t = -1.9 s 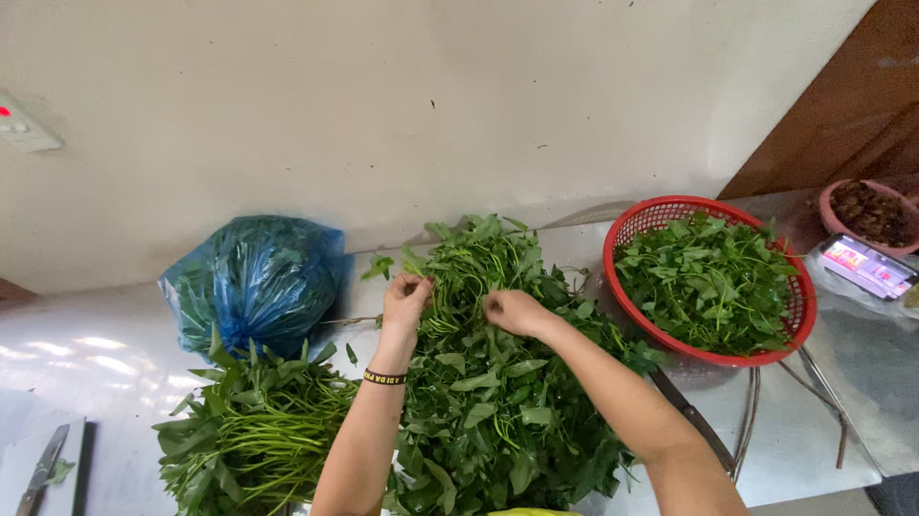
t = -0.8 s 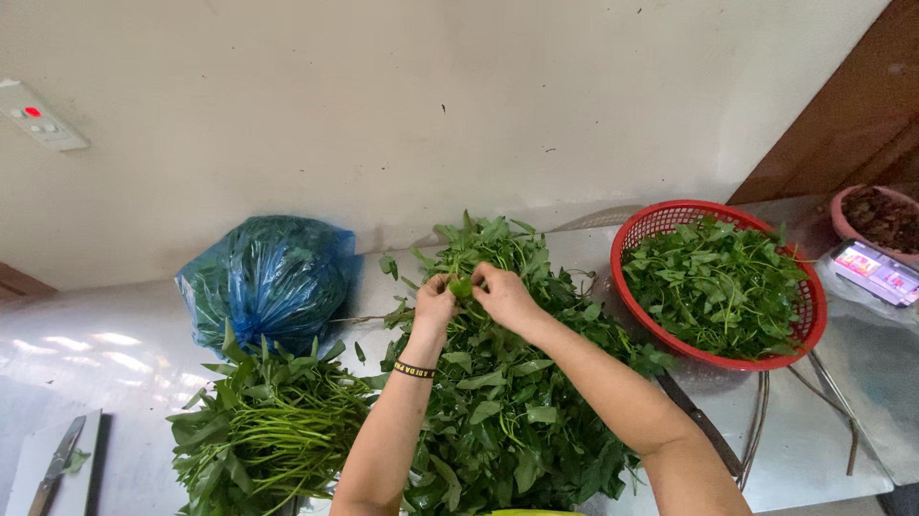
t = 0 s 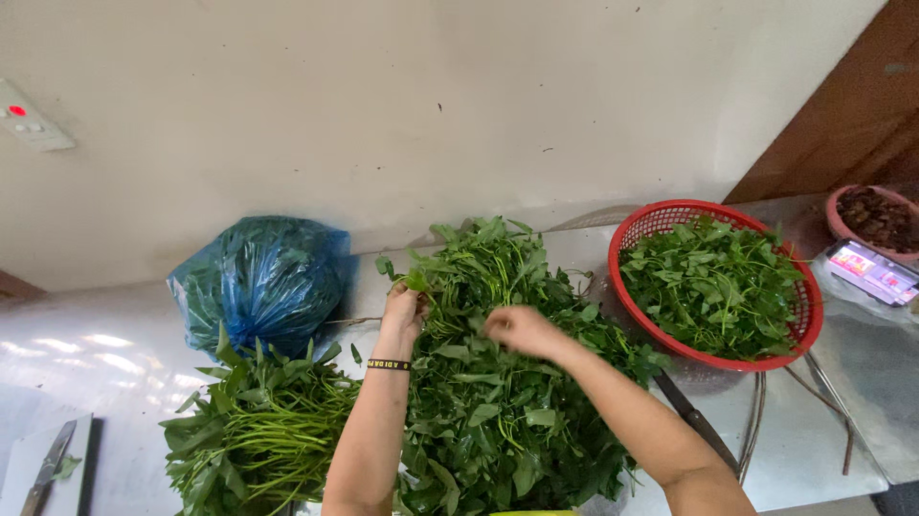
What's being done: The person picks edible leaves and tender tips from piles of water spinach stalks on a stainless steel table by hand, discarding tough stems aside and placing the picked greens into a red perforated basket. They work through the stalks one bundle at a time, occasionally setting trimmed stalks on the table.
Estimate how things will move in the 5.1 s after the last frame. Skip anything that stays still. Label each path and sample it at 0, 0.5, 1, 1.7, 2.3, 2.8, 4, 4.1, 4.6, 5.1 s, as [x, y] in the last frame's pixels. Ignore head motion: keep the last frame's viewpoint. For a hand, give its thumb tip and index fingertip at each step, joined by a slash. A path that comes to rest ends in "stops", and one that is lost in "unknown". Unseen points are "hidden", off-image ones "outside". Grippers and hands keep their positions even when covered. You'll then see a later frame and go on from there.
small bunch of water spinach stalks: [415, 282] [442, 282] [404, 282] [465, 273] [448, 277] [447, 273] [441, 283] [439, 283] [427, 273] [442, 271]
left hand: [424, 272]/[421, 275] [452, 287]/[452, 277] [416, 271]/[417, 268] [485, 276]/[481, 281] [457, 279]/[455, 279] [450, 285]/[452, 284] [455, 298]/[455, 293] [449, 294]/[442, 295] [436, 278]/[434, 278] [448, 284]/[445, 286]
right hand: [482, 336]/[479, 330] [469, 308]/[475, 300] [493, 324]/[495, 315] [498, 302]/[509, 293] [497, 345]/[499, 338] [503, 321]/[493, 301] [468, 299]/[474, 293] [471, 311]/[475, 302] [499, 343]/[497, 318] [480, 316]/[495, 289]

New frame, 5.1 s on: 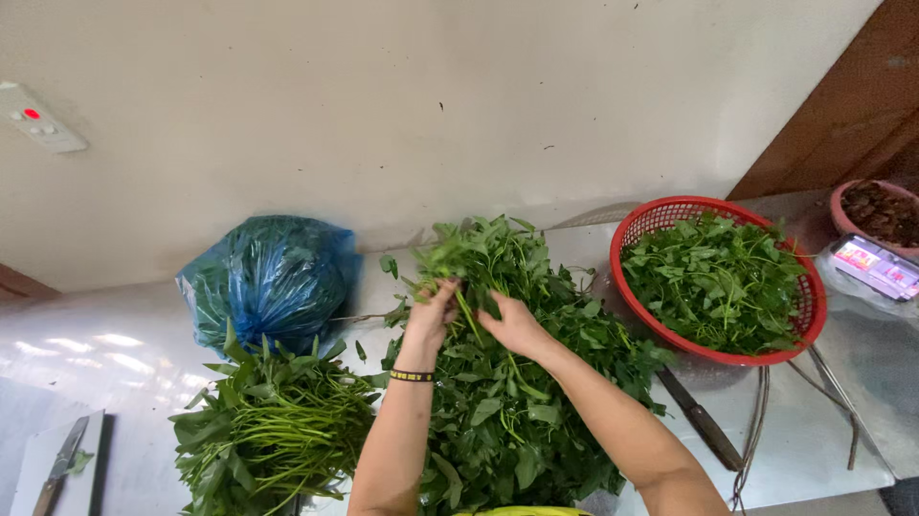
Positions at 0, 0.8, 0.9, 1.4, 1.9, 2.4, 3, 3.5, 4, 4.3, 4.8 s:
small bunch of water spinach stalks: [445, 269] [446, 267] [436, 266] [411, 263] [495, 294] [488, 276] [456, 282] [378, 268] [446, 273] [455, 276] [444, 268]
left hand: [451, 282]/[449, 284] [457, 281]/[452, 285] [446, 275]/[445, 279] [421, 269]/[422, 269] [486, 315]/[484, 283] [486, 293]/[489, 281] [462, 301]/[458, 291] [391, 277]/[390, 273] [469, 283]/[462, 280] [480, 290]/[475, 290] [458, 284]/[454, 280]
right hand: [483, 313]/[498, 287] [481, 312]/[486, 293] [482, 320]/[483, 307] [487, 319]/[493, 328] [519, 288]/[505, 297] [511, 293]/[504, 297] [473, 325]/[474, 317] [495, 332]/[500, 325] [508, 320]/[511, 319] [496, 318]/[496, 313] [489, 330]/[482, 333]

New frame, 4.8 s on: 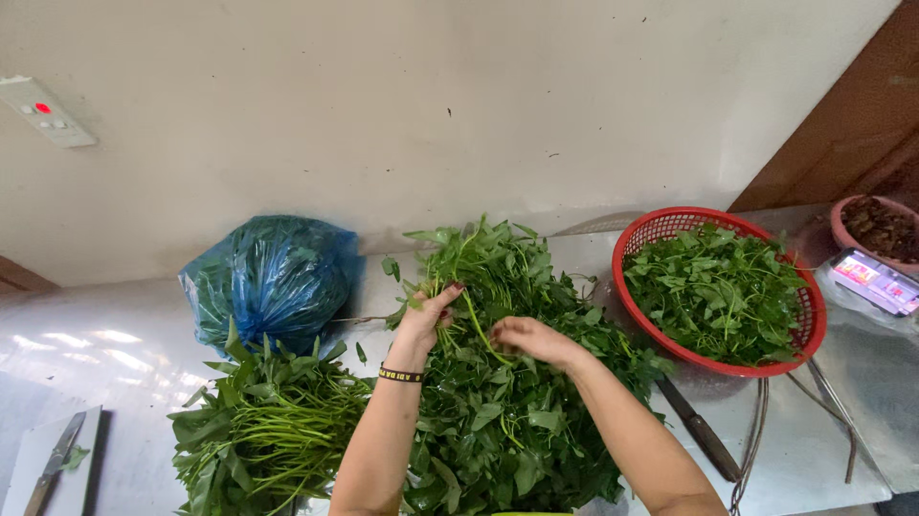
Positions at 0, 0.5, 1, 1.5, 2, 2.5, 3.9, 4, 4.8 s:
small bunch of water spinach stalks: [447, 272] [426, 270] [431, 267] [355, 272] [389, 269] [417, 271] [468, 283] [468, 282] [466, 266]
left hand: [460, 288]/[456, 285] [432, 282]/[435, 282] [442, 277]/[447, 276] [365, 273]/[371, 271] [407, 270]/[415, 267] [432, 273]/[439, 270] [495, 297]/[498, 302] [496, 299]/[496, 306] [490, 292]/[483, 287]
right hand: [489, 335]/[483, 338] [494, 333]/[489, 312] [477, 315]/[479, 326] [485, 339]/[484, 333] [508, 286]/[512, 285] [502, 294]/[506, 290] [531, 284]/[528, 281] [528, 286]/[526, 282] [502, 311]/[507, 305]

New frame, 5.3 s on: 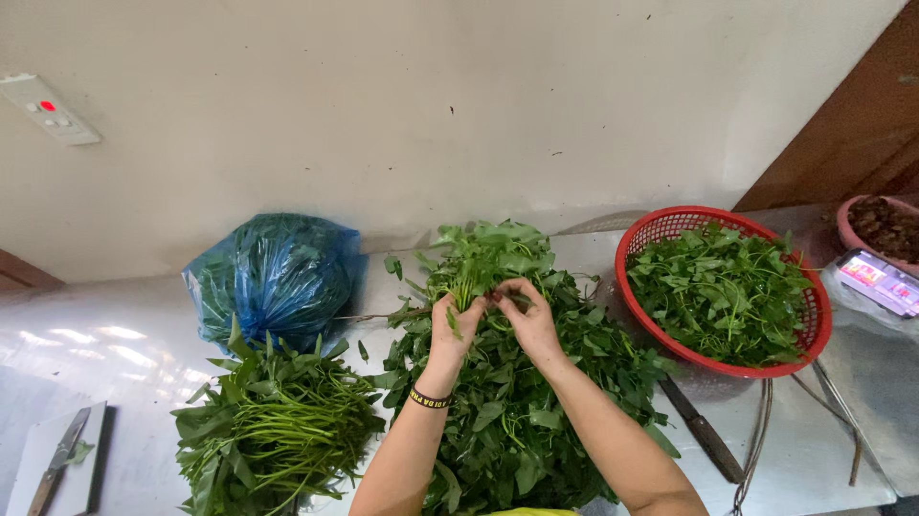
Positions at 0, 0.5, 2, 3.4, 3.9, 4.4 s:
small bunch of water spinach stalks: [470, 275] [434, 273] [442, 272] [466, 293] [454, 291] [447, 289]
left hand: [481, 299]/[478, 300] [446, 289]/[451, 297] [466, 290]/[462, 285] [478, 318]/[481, 318] [467, 306]/[472, 317] [455, 294]/[467, 302]
right hand: [498, 301]/[499, 292] [491, 337]/[491, 337] [493, 310]/[502, 288] [501, 309]/[502, 300] [627, 269]/[628, 250] [487, 330]/[492, 327]

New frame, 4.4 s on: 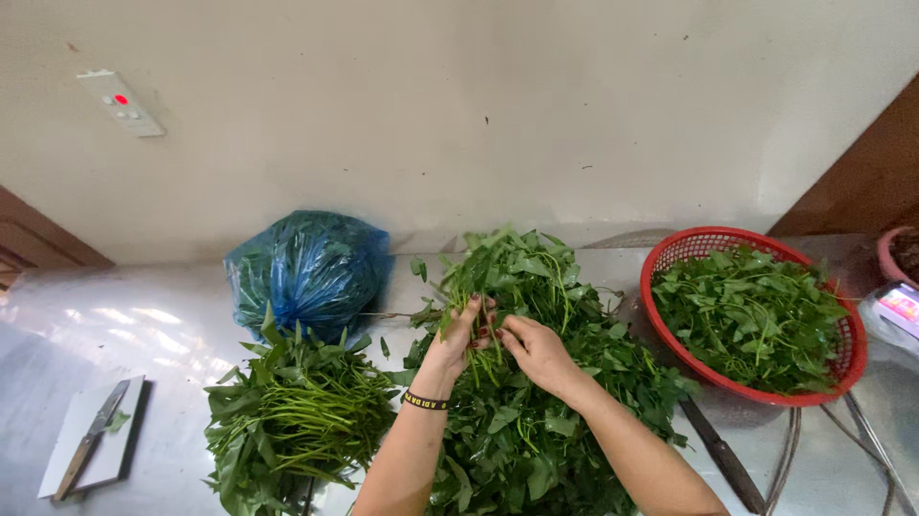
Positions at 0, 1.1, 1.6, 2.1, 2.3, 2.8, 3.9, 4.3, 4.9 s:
small bunch of water spinach stalks: [470, 294] [415, 275] [426, 278] [420, 277] [426, 276] [415, 278] [423, 280] [472, 273] [489, 276]
small water spinach leaf sprig: hidden hidden [542, 299] [715, 210] hidden hidden hidden hidden hidden
left hand: [477, 299]/[488, 309] [427, 285]/[431, 283] [441, 287]/[444, 289] [432, 284]/[436, 287] [437, 286]/[440, 287] [428, 285]/[428, 286] [441, 280]/[443, 278] [489, 280]/[490, 279] [510, 290]/[507, 293]
right hand: [507, 337]/[512, 334] [540, 310]/[542, 305] [528, 300]/[532, 302] [633, 269]/[630, 259] [559, 298]/[561, 291] [521, 300]/[529, 298] [531, 274]/[536, 268] [526, 295]/[531, 292] [517, 301]/[527, 296]

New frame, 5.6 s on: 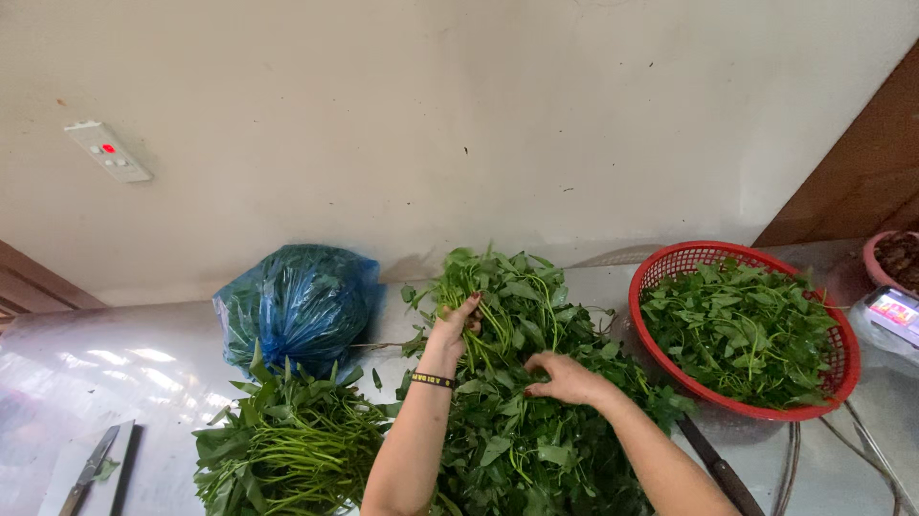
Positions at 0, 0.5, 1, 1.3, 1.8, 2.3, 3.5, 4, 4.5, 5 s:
small bunch of water spinach stalks: [459, 294] [479, 299] [468, 303] [454, 296] [462, 295] [430, 289] [473, 305] [448, 304] [447, 309] [414, 295]
left hand: [478, 292]/[479, 298] [498, 308]/[494, 310] [487, 299]/[485, 304] [473, 294]/[470, 301] [475, 299]/[476, 302] [445, 288]/[448, 290] [503, 317]/[500, 315] [472, 302]/[475, 307] [467, 305]/[468, 308] [430, 285]/[433, 288]
right hand: [523, 379]/[524, 362] [508, 317]/[511, 318] [516, 360]/[523, 359] [512, 383]/[519, 369] [532, 325]/[524, 330] [512, 333]/[520, 334] [509, 335]/[511, 334] [514, 405]/[526, 402] [492, 361]/[507, 365] [518, 335]/[522, 336]

